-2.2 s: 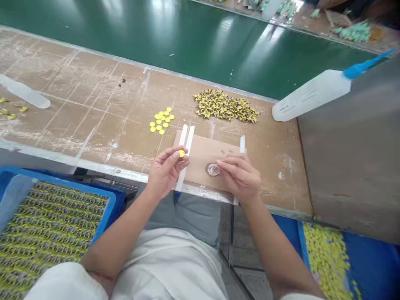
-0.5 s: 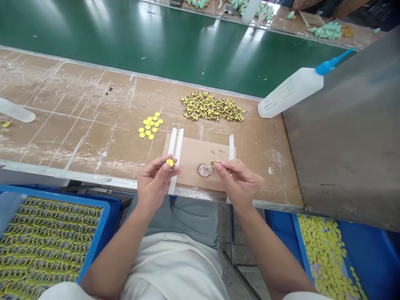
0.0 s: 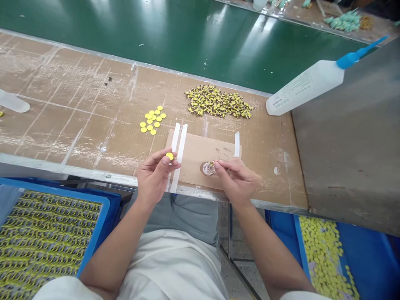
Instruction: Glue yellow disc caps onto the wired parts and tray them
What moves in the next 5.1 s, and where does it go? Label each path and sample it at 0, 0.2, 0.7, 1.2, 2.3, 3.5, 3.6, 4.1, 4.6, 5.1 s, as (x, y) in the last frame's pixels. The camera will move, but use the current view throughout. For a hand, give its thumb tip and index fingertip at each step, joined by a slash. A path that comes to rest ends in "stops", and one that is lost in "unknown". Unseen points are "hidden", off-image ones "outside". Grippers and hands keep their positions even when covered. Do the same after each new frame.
yellow disc cap: (169, 156) (169, 156) (169, 156) (169, 157) (175, 162) (198, 172) (200, 175) (203, 186) stops
yellow and black wired part: (212, 164) (211, 164) (212, 164) (209, 165) (214, 164) (229, 164) (230, 170) (217, 186) (214, 189) (212, 188)
left hand: (169, 157)/(170, 151) (168, 157)/(169, 150) (167, 157)/(169, 150) (167, 157)/(170, 150) (174, 165)/(175, 156) (198, 174)/(198, 166) (201, 176)/(201, 168) (202, 187)/(206, 177) (204, 190)/(206, 179) (205, 190)/(206, 179)
right hand: (215, 165)/(218, 163) (215, 166)/(218, 163) (217, 168)/(214, 164) (214, 168)/(209, 164) (219, 166)/(220, 163) (235, 160)/(235, 156) (236, 168)/(239, 162) (222, 188)/(231, 184) (217, 192)/(229, 190) (217, 192)/(226, 189)

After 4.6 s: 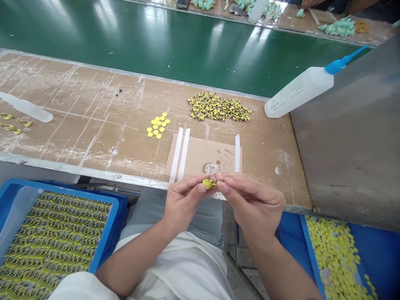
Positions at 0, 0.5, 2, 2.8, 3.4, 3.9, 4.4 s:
yellow disc cap: (207, 183) (206, 183) (209, 186) (209, 187) (210, 186) (220, 190) (219, 196)
yellow and black wired part: (214, 183) (213, 183) (213, 186) (212, 186) (212, 184) (222, 187) (221, 193)
left hand: (206, 185)/(207, 176) (207, 185)/(208, 176) (208, 188)/(209, 178) (208, 187)/(210, 179) (209, 186)/(211, 178) (219, 190)/(217, 178) (219, 195)/(218, 184)
right hand: (218, 187)/(227, 183) (218, 187)/(225, 183) (219, 189)/(226, 188) (218, 191)/(224, 189) (218, 186)/(222, 187) (230, 188)/(234, 189) (228, 197)/(230, 198)

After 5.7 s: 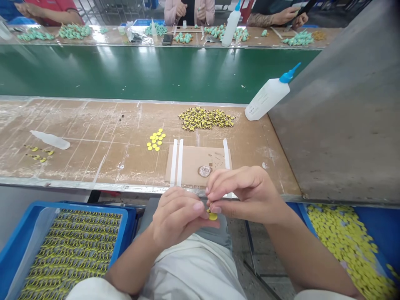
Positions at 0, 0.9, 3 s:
yellow disc cap: (212, 216) (199, 199) hidden
yellow and black wired part: (210, 209) (200, 194) hidden
left hand: (216, 221)/(209, 201) (203, 207)/(187, 188) unknown
right hand: (212, 214)/(212, 202) (203, 200)/(207, 195) (104, 156)/(114, 151)

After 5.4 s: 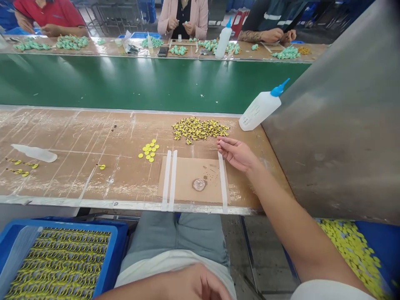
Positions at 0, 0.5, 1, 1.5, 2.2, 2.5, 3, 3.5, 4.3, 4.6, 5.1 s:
yellow disc cap: hidden (198, 226) (181, 204) (199, 218) (166, 187) (163, 176) stops
yellow and black wired part: (219, 142) (217, 149) (216, 160) (215, 159) (216, 161) (215, 162) (202, 180) (198, 183) (199, 182) (197, 182) (201, 181)
left hand: outside (194, 225)/(197, 222) (180, 208)/(179, 200) (197, 220)/(198, 212) (165, 190)/(165, 182) (162, 179)/(162, 172) stops
right hand: (218, 142)/(218, 139) (216, 151)/(219, 147) (218, 160)/(219, 156) (217, 157)/(219, 157) (220, 163)/(217, 162) (215, 164)/(217, 161) (207, 183)/(207, 180) (203, 184)/(202, 182) (206, 185)/(201, 180) (203, 185)/(197, 180) (206, 182)/(203, 176)

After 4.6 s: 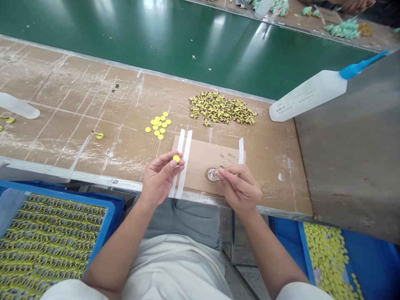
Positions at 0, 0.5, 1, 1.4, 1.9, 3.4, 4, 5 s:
yellow disc cap: (176, 158) (176, 160) (198, 178) (213, 191) (218, 198) (218, 203) (220, 208) (235, 257)
yellow and black wired part: (217, 172) (223, 172) (232, 172) (241, 191) (232, 201) (222, 202) (223, 205) (235, 243)
left hand: (176, 161)/(176, 153) (176, 162)/(174, 154) (196, 182)/(195, 171) (213, 196)/(212, 181) (217, 201)/(219, 188) (218, 204)/(218, 195) (223, 208)/(218, 198) (229, 254)/(230, 252)
right hand: (222, 176)/(221, 171) (227, 174)/(229, 167) (237, 174)/(239, 169) (245, 193)/(251, 191) (237, 203)/(245, 203) (228, 207)/(232, 207) (231, 206)/(230, 204) (238, 245)/(236, 233)

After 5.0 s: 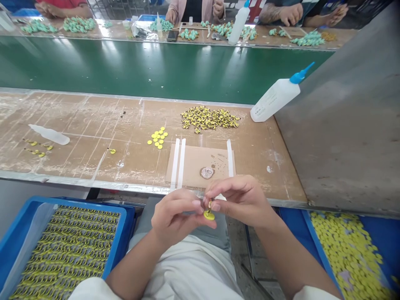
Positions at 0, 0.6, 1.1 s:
yellow and black wired part: (209, 207) (206, 213) (200, 212)
left hand: (211, 223)/(198, 204) (213, 227)/(190, 197) (210, 227)/(185, 190)
right hand: (210, 207)/(208, 199) (208, 214)/(206, 206) (203, 212)/(200, 203)

